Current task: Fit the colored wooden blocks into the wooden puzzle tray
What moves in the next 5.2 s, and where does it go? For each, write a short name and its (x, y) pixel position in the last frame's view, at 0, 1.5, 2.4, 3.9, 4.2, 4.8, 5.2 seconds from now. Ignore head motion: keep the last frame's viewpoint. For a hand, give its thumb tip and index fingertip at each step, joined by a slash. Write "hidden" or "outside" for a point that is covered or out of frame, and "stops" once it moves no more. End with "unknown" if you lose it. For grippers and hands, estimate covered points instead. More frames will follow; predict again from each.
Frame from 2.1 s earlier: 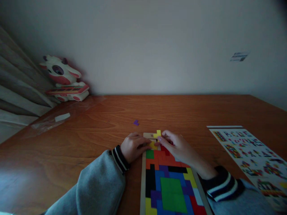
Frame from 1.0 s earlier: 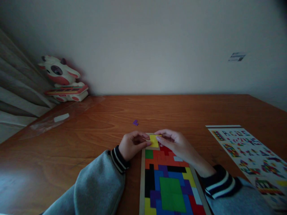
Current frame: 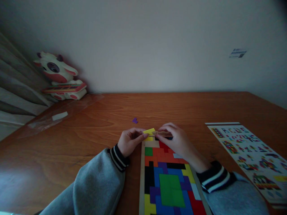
yellow wooden block: (149, 131) (151, 136) (152, 136) (154, 138) stops
yellow wooden block: (150, 139) (150, 143) (150, 143) (156, 144) stops
left hand: (148, 136)/(147, 133) (150, 139)/(150, 137) (151, 139)/(150, 137) (152, 149)/(154, 146) (152, 148)/(153, 147) (154, 152)/(156, 148) (155, 154)/(157, 149)
right hand: (157, 135)/(158, 131) (170, 138)/(168, 124) (175, 135)/(170, 125) (158, 137)/(157, 136) stops

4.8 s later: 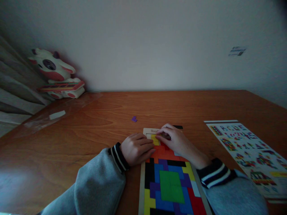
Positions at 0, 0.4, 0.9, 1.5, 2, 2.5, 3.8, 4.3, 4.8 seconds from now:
yellow wooden block: (154, 137) (154, 137) (154, 137) (160, 137) stops
left hand: (154, 150)/(156, 146) (155, 152)/(157, 147) (153, 150)/(154, 147) (153, 156)/(157, 145) (152, 149)/(155, 141) (149, 140)/(152, 136) (153, 149)/(156, 140) stops
right hand: (158, 136)/(157, 135) (157, 136)/(157, 135) (155, 136)/(157, 135) (162, 127)/(159, 130) (166, 125)/(164, 128) (165, 125)/(163, 128) (177, 115)/(172, 120) (174, 131)/(172, 128) (167, 136)/(167, 136)

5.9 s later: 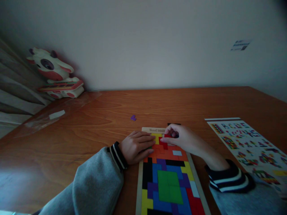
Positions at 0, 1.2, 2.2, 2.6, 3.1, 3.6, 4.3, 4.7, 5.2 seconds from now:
red wooden block: (166, 137) (155, 136) (151, 133) (153, 138) (152, 133) (154, 142) (159, 152) stops
red wooden block: (163, 143) (163, 143) (163, 143) (163, 143) (163, 143) (163, 143) (163, 142) (165, 133) (167, 123)
left hand: (152, 151)/(157, 143) (149, 141)/(154, 136) (147, 135)/(148, 129) (150, 145)/(156, 134) (149, 138)/(150, 128) (150, 144)/(153, 142) (154, 152)/(157, 151) stops
right hand: (161, 139)/(165, 136) (154, 137)/(151, 131) (154, 137)/(150, 130) (151, 142)/(153, 137) (156, 135)/(155, 132) (161, 141)/(163, 138) (165, 148)/(166, 145) (166, 136)/(169, 139) (167, 125)/(169, 122)

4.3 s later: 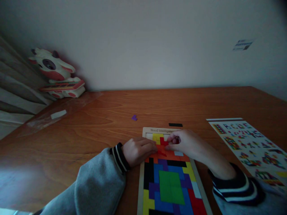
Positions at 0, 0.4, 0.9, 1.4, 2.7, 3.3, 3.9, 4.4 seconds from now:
red wooden block: (161, 152) (161, 152) (161, 152) (156, 136) (153, 140) stops
red wooden block: (164, 142) (167, 133) (169, 123) (156, 129) (154, 133) stops
red wooden block: hidden (179, 144) (179, 144) hidden (177, 141) (180, 142) (181, 134) (180, 135)
left hand: (155, 152)/(158, 151) (154, 152)/(158, 151) (155, 152)/(159, 151) (152, 139)/(154, 137) (152, 138)/(149, 133) stops
right hand: (166, 148)/(167, 145) (167, 136)/(170, 139) (169, 125)/(170, 122) (159, 135)/(157, 131) (173, 142)/(167, 137) (175, 136)/(173, 135) stops

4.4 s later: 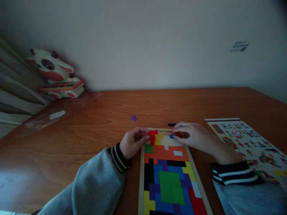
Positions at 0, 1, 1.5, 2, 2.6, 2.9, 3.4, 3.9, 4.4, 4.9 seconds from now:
red wooden block: (179, 135) (182, 132) (183, 132) (184, 132) (188, 138) (191, 140) stops
blue L-shaped wooden block: (172, 137) (172, 132) (174, 132) (172, 131) (174, 132) (176, 131) (175, 123) (174, 125) stops
wooden puzzle tray: (170, 174) (173, 171) stops
right hand: (175, 136)/(171, 135) (175, 131)/(168, 129) (174, 126)/(169, 125) (174, 134)/(177, 129) (174, 133)/(176, 129) (177, 132)/(179, 130) (177, 123)/(176, 119) (176, 121)/(174, 118) stops

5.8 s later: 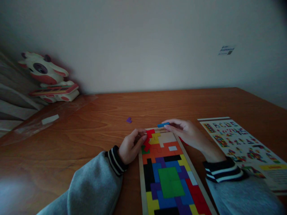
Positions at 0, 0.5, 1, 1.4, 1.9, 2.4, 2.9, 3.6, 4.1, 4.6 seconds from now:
red wooden block: (147, 145) (146, 147) (147, 147) (147, 145) (147, 140) (147, 141) (147, 141) (138, 129) stops
red wooden block: (150, 133) (151, 134) (151, 135) (150, 132) (148, 130) (149, 131) (149, 132) (135, 120) stops
red wooden block: (184, 141) (184, 141) (184, 141) (184, 141) (184, 141) (182, 133) (186, 135) (185, 131) (184, 133) (186, 131)
blue L-shaped wooden block: (163, 125) (162, 140) stops
left hand: (146, 137)/(147, 134) (147, 138)/(148, 135) (147, 139)/(148, 136) (146, 137)/(147, 133) (144, 135)/(145, 132) (145, 135)/(146, 134) (145, 135)/(146, 134) (134, 125)/(134, 124) stops
right hand: (166, 126)/(162, 126) (162, 136)/(158, 135) (160, 139)/(163, 136) (163, 128)/(162, 131) (175, 130)/(177, 127) (184, 136)/(183, 133) (182, 136)/(181, 133) (183, 135)/(184, 129) (183, 131)/(184, 133) (186, 133)/(185, 131)

